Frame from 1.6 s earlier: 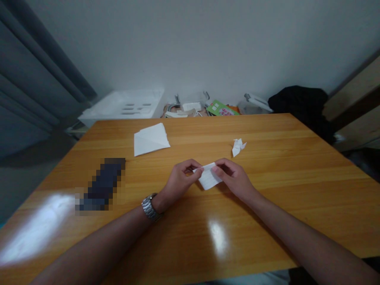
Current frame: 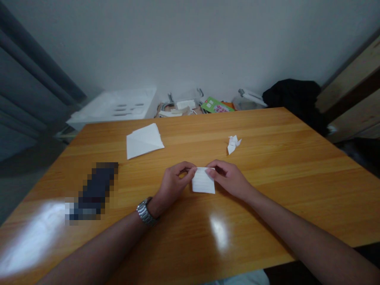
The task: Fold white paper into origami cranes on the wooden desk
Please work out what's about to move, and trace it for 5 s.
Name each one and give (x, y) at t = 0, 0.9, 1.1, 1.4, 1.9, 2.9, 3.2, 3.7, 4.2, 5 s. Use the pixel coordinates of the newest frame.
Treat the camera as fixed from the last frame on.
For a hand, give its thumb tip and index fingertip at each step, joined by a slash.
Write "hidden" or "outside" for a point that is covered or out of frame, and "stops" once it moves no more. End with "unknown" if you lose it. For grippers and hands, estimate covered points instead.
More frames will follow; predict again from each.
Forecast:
small folded white paper: (203, 180) (206, 176) (207, 172) (207, 172) (199, 175) (199, 182) (199, 183) (197, 187) (196, 182) (200, 170)
left hand: (195, 169)/(196, 172) (198, 168)/(199, 172) (200, 171)/(201, 176) (199, 170)/(200, 179) (191, 164)/(193, 171) (192, 167)/(191, 174) (193, 167)/(191, 175) (193, 166)/(191, 174) (192, 165)/(190, 173) (203, 181)/(201, 162)
right hand: (208, 170)/(207, 173) (210, 166)/(208, 170) (212, 163)/(210, 167) (212, 163)/(210, 166) (206, 171)/(206, 175) (205, 174)/(203, 182) (204, 175)/(203, 183) (203, 175)/(202, 182) (204, 174)/(203, 180) (208, 165)/(203, 171)

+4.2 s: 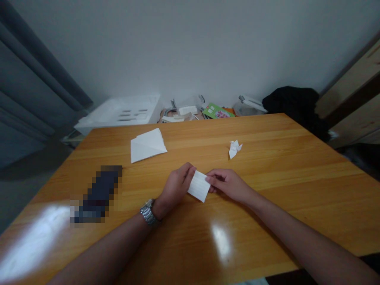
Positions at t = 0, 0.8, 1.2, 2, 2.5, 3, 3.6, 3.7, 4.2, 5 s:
small folded white paper: (199, 186) (203, 175) (203, 176) (200, 180) (200, 178) (200, 175) stops
left hand: (195, 169)/(193, 178) (206, 185)/(204, 166) (202, 183)/(206, 169) (191, 174)/(193, 168) (198, 181)/(199, 168) (197, 185)/(204, 178) (200, 184)/(201, 176) (200, 184)/(201, 176) (201, 186)/(204, 178) (203, 191)/(208, 182)
right hand: (207, 179)/(205, 185) (211, 170)/(206, 175) (210, 173)/(208, 177) (214, 176)/(209, 174) (213, 179)/(209, 181) (216, 176)/(206, 174) (216, 182)/(208, 176) (216, 184)/(208, 177) (216, 178)/(212, 179) (210, 173)/(211, 170)

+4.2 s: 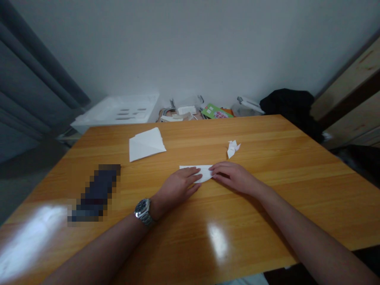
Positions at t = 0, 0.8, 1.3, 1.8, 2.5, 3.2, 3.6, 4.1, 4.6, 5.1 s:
left hand: (199, 185)/(203, 177) (201, 190)/(207, 181) (201, 192)/(208, 182) (202, 195)/(210, 182) (204, 195)/(210, 183) (202, 194)/(210, 186) (202, 198)/(210, 185) stops
right hand: (214, 177)/(210, 178) (209, 172)/(209, 169) (215, 168)/(214, 168) (215, 171)/(213, 172) (211, 170)/(214, 169) stops

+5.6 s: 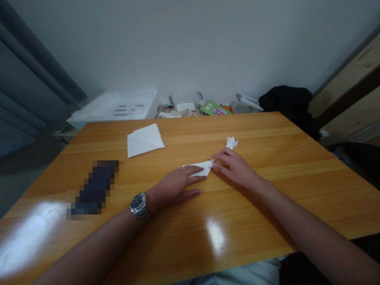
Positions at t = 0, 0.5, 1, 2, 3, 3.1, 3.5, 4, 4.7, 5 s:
right hand: (215, 165)/(210, 158) (212, 182)/(206, 175) (214, 179)/(207, 174) (220, 173)/(211, 165) (224, 166)/(216, 160) (223, 167)/(216, 162) (223, 170)/(216, 164) (219, 178)/(210, 170) (223, 168)/(216, 160) (225, 165)/(219, 156)

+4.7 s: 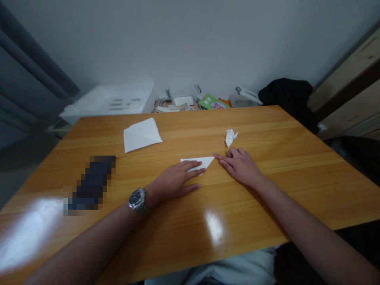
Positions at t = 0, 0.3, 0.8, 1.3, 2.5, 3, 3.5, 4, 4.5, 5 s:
right hand: (221, 162)/(214, 155) (223, 159)/(217, 150) (215, 177)/(205, 167) (220, 164)/(212, 157) (212, 177)/(205, 166) (212, 179)/(203, 169) (211, 180)/(203, 168) (210, 182)/(201, 170) (211, 167)/(202, 160) (206, 164)/(198, 159)

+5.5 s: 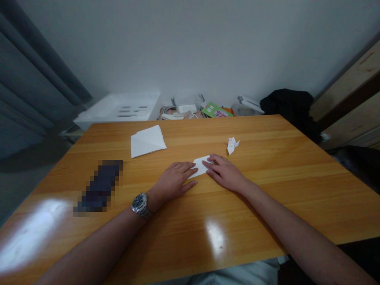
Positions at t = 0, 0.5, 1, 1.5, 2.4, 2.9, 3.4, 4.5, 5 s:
left hand: (197, 182)/(199, 170) (194, 178)/(195, 173) (195, 177)/(195, 174) (195, 179)/(196, 172) (193, 172)/(196, 168) (197, 178)/(201, 172) (198, 183)/(203, 175) stops
right hand: (209, 172)/(202, 163) (210, 176)/(203, 169) (210, 179)/(204, 174) (212, 173)/(209, 175) (212, 166)/(213, 167) (212, 165)/(214, 167) (213, 165)/(210, 159) (215, 176)/(211, 176) (214, 171)/(211, 171)

